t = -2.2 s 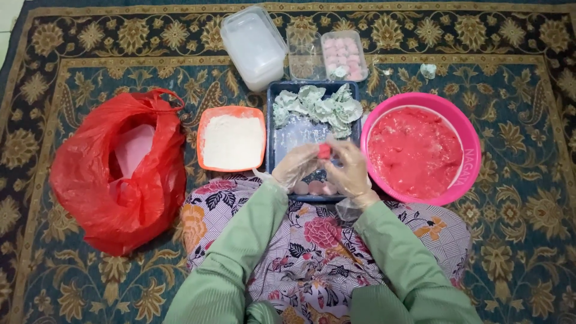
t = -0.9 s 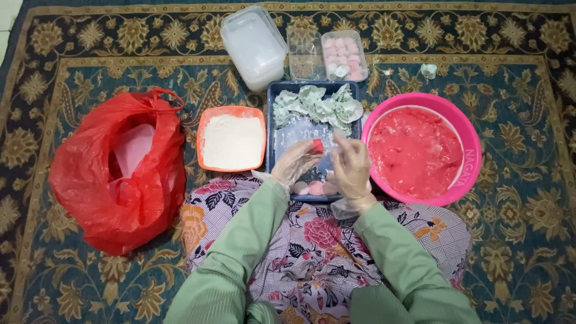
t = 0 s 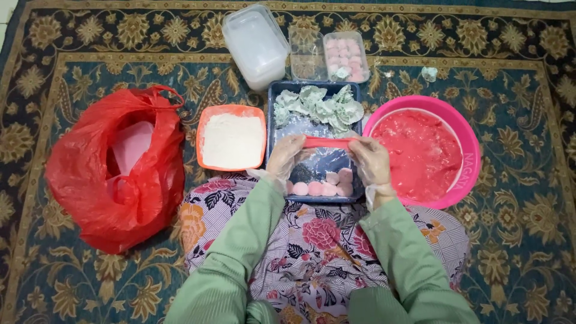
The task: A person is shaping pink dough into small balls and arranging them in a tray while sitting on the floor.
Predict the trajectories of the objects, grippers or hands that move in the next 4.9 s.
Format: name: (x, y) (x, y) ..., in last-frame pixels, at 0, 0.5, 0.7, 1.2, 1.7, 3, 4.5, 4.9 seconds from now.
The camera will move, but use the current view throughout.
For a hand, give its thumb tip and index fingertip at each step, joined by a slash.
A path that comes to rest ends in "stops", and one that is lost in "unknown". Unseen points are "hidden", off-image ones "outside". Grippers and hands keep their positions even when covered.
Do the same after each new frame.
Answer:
left hand: (305, 135)/(309, 137) (315, 145)/(323, 145) (325, 147)/(329, 151) (311, 138)/(312, 142) (312, 137)/(324, 140) (307, 132)/(312, 136) (308, 132)/(317, 137) (318, 139)/(331, 151)
right hand: (348, 144)/(355, 134) (322, 158)/(324, 141) (317, 166)/(325, 144) (331, 153)/(339, 148) (342, 148)/(347, 131) (351, 139)/(355, 129) (351, 142)/(351, 131) (323, 160)/(335, 136)

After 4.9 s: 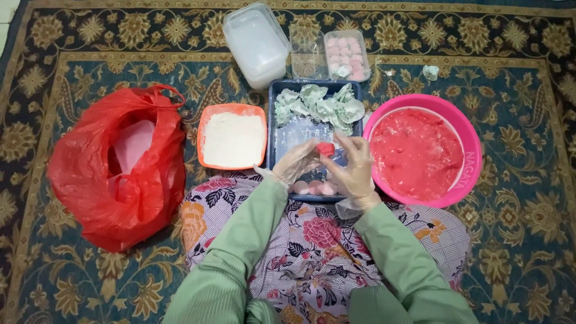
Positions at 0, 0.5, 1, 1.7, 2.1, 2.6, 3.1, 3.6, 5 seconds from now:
small piece of pink dough: (325, 148) (322, 150) (329, 138) (328, 152) (324, 146) (331, 138) (324, 146) (325, 152) (328, 153)
left hand: (318, 138)/(331, 151) (319, 140)/(317, 143) (311, 133)/(314, 135) (330, 148)/(330, 149) (319, 139)/(319, 140) (318, 141)/(324, 138) (318, 139)/(329, 144) (327, 145)/(327, 150) (330, 146)/(326, 153)
right hand: (322, 159)/(334, 135) (321, 156)/(325, 149) (348, 147)/(354, 126) (317, 165)/(324, 143) (326, 153)/(331, 146) (344, 146)/(354, 125) (330, 151)/(336, 131) (324, 155)/(327, 150) (322, 155)/(325, 150)

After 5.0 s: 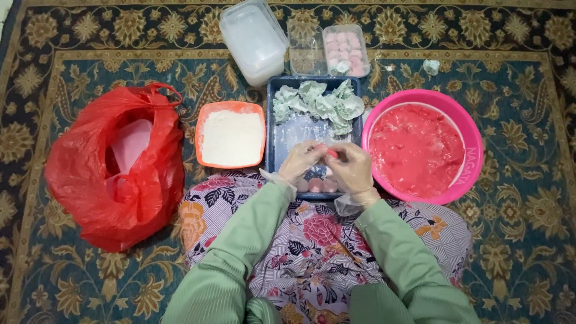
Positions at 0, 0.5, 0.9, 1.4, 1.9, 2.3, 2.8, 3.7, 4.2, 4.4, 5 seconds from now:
small piece of pink dough: (328, 151) (327, 138) (330, 141) (327, 155) (325, 142) (331, 139) (322, 146) (331, 136) (325, 145) (326, 152) (330, 139)
left hand: (329, 144)/(326, 151) (306, 129)/(309, 134) (312, 130)/(333, 138) (330, 147)/(328, 153) (306, 129)/(307, 134) (311, 132)/(328, 138) (319, 139)/(330, 146) (313, 128)/(328, 134) (314, 133)/(332, 144) (325, 143)/(330, 150) (310, 130)/(312, 134)
right hand: (322, 153)/(325, 148) (347, 141)/(356, 129) (331, 151)/(325, 140) (322, 157)/(323, 149) (333, 147)/(340, 140) (340, 145)/(351, 124) (324, 153)/(330, 136) (347, 144)/(350, 128) (334, 148)/(339, 132) (322, 159)/(325, 145) (347, 141)/(354, 134)

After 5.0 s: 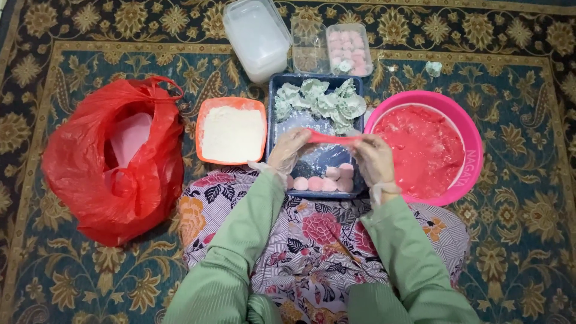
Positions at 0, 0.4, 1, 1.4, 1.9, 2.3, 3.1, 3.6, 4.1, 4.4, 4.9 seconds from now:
small piece of pink dough: (332, 139) (324, 145) (325, 151) (328, 139) (331, 145) (326, 153) (330, 136) (326, 145) (325, 150) (327, 139) (327, 145)
left hand: (313, 129)/(315, 134) (317, 134)/(336, 143) (327, 142)/(326, 150) (309, 126)/(312, 132) (314, 132)/(334, 145) (328, 149)/(330, 151) (310, 128)/(321, 132) (317, 134)/(334, 142) (326, 145)/(325, 148) (313, 128)/(313, 134) (322, 135)/(335, 142)
right hand: (349, 141)/(357, 135) (332, 152)/(327, 144) (322, 157)/(326, 149) (344, 145)/(352, 137) (330, 157)/(324, 147) (321, 160)/(324, 147) (351, 140)/(359, 120) (333, 150)/(337, 133) (328, 157)/(328, 151) (342, 144)/(345, 140) (329, 155)/(325, 139)

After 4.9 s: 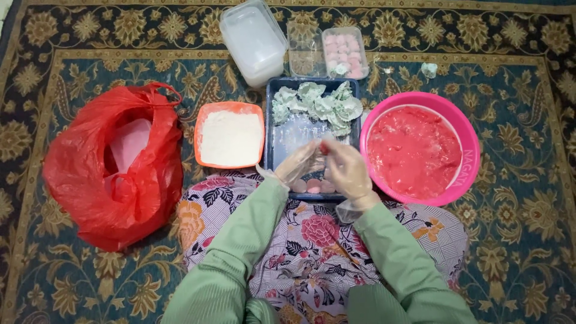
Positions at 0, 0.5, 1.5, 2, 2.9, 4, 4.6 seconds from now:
left hand: (318, 138)/(333, 144) (325, 145)/(331, 151) (312, 137)/(330, 143) (326, 150)/(325, 148) (321, 137)/(336, 145) (306, 131)/(309, 136) (310, 132)/(331, 142)
right hand: (326, 157)/(322, 141) (319, 160)/(323, 145) (329, 157)/(323, 145) (319, 157)/(320, 149) (334, 152)/(326, 142) (341, 146)/(344, 143) (339, 150)/(331, 139)

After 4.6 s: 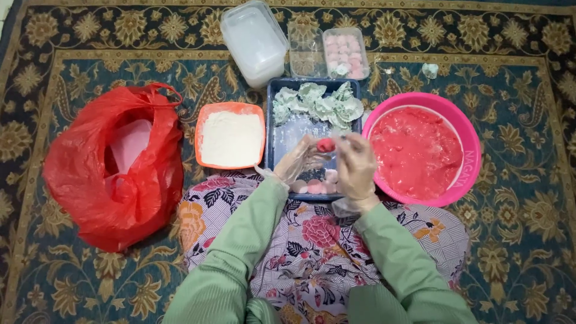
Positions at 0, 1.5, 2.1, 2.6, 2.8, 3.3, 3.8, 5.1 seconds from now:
left hand: (310, 132)/(332, 142) (314, 135)/(334, 148) (325, 145)/(328, 150) (315, 137)/(325, 138) (320, 144)/(332, 146) (328, 150)/(339, 151) (318, 139)/(322, 141) (325, 146)/(326, 150)
right hand: (339, 151)/(331, 140) (334, 155)/(326, 143) (324, 158)/(325, 151) (354, 135)/(357, 128) (342, 149)/(337, 137) (324, 159)/(325, 147) (333, 153)/(337, 145) (324, 160)/(325, 153)

